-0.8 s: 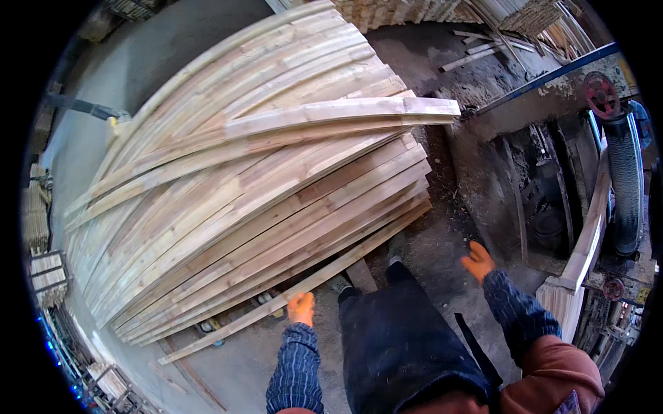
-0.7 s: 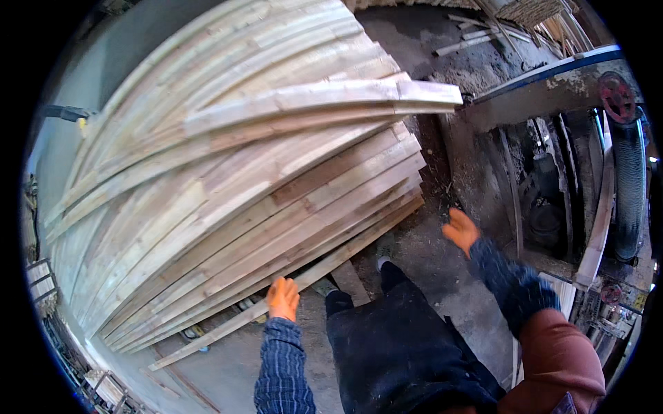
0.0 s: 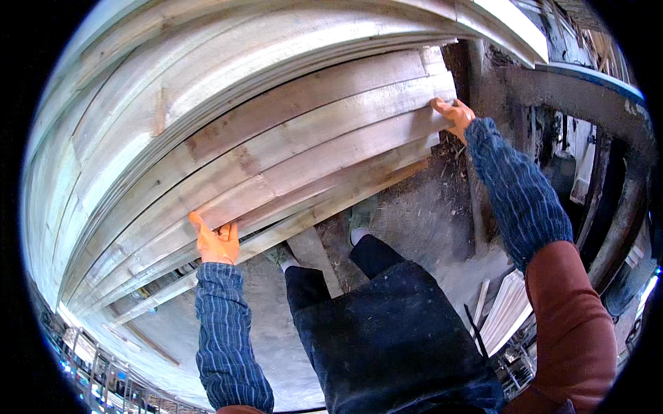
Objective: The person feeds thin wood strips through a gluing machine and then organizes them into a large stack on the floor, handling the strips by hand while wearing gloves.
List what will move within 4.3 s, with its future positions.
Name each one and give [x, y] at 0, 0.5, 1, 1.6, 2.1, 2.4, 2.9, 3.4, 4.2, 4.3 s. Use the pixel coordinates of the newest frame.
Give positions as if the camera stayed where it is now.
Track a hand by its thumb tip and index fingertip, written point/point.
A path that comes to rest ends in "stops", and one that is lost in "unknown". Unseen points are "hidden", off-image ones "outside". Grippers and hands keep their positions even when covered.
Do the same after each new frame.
bundle of long pale wood strips: [285, 184] [279, 190] [240, 311] [182, 407] outside [431, 405] [556, 379] [571, 332] stops
left hand: [188, 214]/[210, 208] [174, 231]/[197, 205] [213, 323]/[231, 291] outside/[200, 413] [203, 396]/[181, 378] outside/[185, 407] outside outside outside outside
right hand: [434, 104]/[435, 99] [457, 102]/[454, 102] [298, 287]/[285, 236] outside/[292, 390] outside [487, 400]/[470, 412] [572, 346]/[602, 351] [526, 364]/[545, 400] [531, 374]/[546, 412] [503, 395]/outside

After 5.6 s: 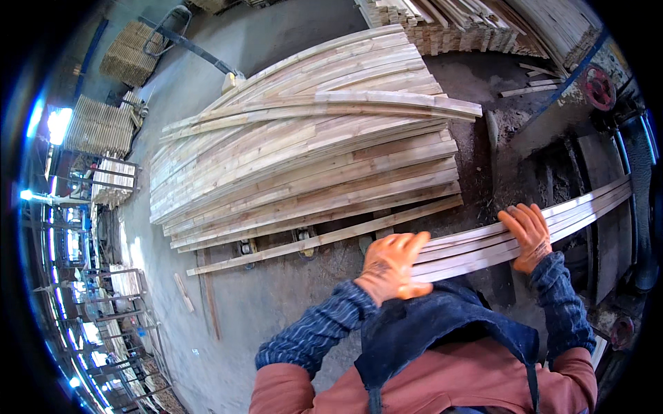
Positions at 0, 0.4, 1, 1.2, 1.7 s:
bundle of long pale wood strips: [549, 226] [560, 232] [575, 188] [575, 188] hidden
bundle of long pale wood strips: [316, 205] [316, 205] [316, 205] [316, 205] [383, 188]
left hand: [423, 279]/[422, 233] [370, 233]/[365, 218] [333, 226]/[335, 231] [332, 212]/[338, 221] [325, 202]/[335, 211]
right hand: [521, 255]/[503, 213] [562, 252]/[569, 229] [453, 229]/[462, 220] [456, 187]/[466, 184] [456, 167]/[460, 171]

